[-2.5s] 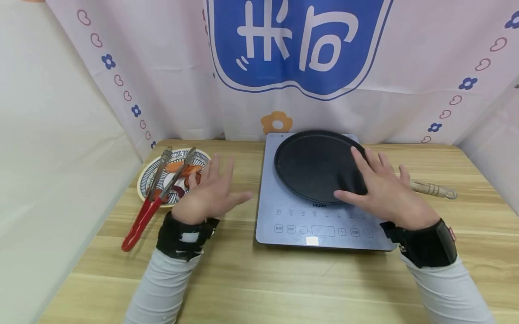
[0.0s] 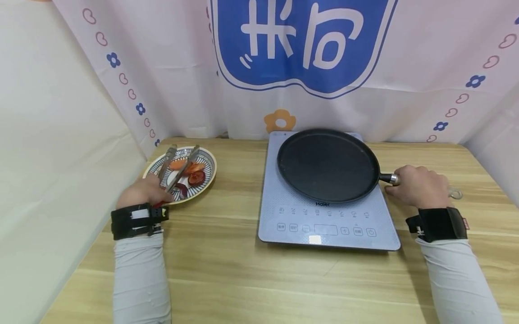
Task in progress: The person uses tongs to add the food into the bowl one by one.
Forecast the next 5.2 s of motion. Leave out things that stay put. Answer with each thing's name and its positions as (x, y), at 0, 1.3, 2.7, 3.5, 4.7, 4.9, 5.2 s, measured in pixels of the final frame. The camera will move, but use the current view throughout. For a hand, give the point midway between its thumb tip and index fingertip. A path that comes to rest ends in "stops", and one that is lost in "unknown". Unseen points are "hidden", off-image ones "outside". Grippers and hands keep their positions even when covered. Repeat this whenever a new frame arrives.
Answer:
metal tongs with red handles: (166, 182) (156, 179) (129, 162) (133, 168) (152, 173) (152, 173) (156, 176)
left hand: (159, 197) (147, 186) (129, 168) (128, 172) (141, 176) (143, 175) (145, 178)

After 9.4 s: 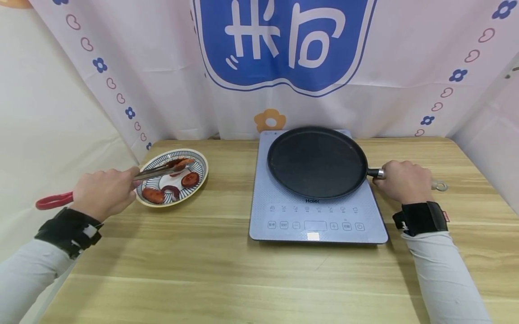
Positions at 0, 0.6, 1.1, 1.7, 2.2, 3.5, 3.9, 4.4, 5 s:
metal tongs with red handles: (135, 178) (137, 179) (140, 179) (144, 177) (145, 177) (152, 170) (160, 168) (169, 167) (181, 169)
reddish-orange chicken wing: (182, 166) (182, 166) (185, 167) (190, 165) (192, 164) (201, 156) (208, 153) (216, 154) (227, 155)
left hand: (127, 184) (131, 183) (137, 183) (141, 182) (143, 180) (148, 176) (152, 176) (161, 177) (173, 177)

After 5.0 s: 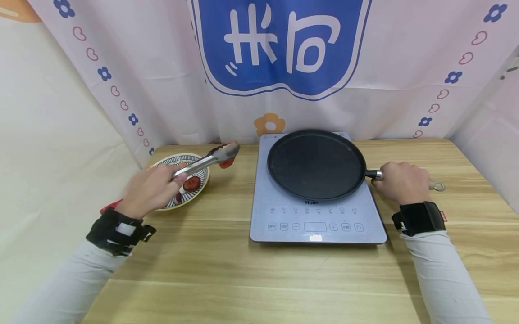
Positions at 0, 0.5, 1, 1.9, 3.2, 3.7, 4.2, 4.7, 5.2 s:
metal tongs with red handles: (183, 172) (196, 171) (207, 170) (224, 172) (244, 176) (244, 176) (247, 175) (245, 172) (242, 172)
reddish-orange chicken wing: (228, 158) (240, 158) (251, 158) (269, 160) (286, 170) stops
left hand: (175, 180) (187, 180) (198, 180) (215, 181) (234, 185) (234, 185) (238, 181) (237, 180) (234, 181)

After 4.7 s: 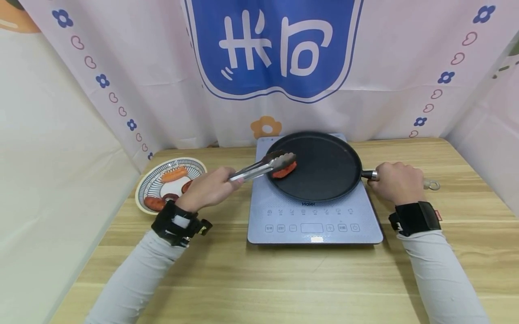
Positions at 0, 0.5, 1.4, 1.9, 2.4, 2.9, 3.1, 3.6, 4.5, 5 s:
metal tongs with red handles: (242, 175) (238, 174) (236, 174) (232, 174) (225, 175) (215, 174) (209, 175) (197, 174) (172, 177) (162, 177)
left hand: (234, 183) (231, 183) (226, 185) (224, 184) (216, 185) (206, 185) (202, 185) (191, 185) (173, 184) (161, 185)

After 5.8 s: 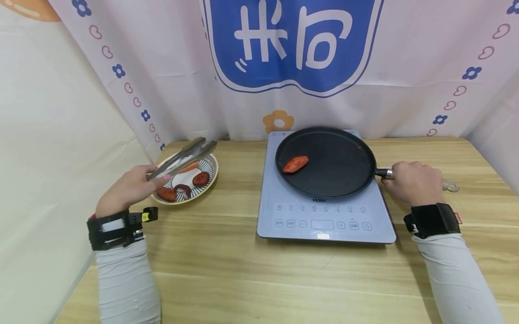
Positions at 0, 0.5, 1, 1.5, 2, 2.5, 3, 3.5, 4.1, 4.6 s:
metal tongs with red handles: (161, 172) (150, 175) (144, 180) (143, 182) (145, 184) (147, 185) (148, 185) (146, 188) (151, 185) (151, 184)
left hand: (161, 179) (151, 184) (146, 189) (143, 191) (144, 192) (145, 193) (147, 192) (144, 194) stops

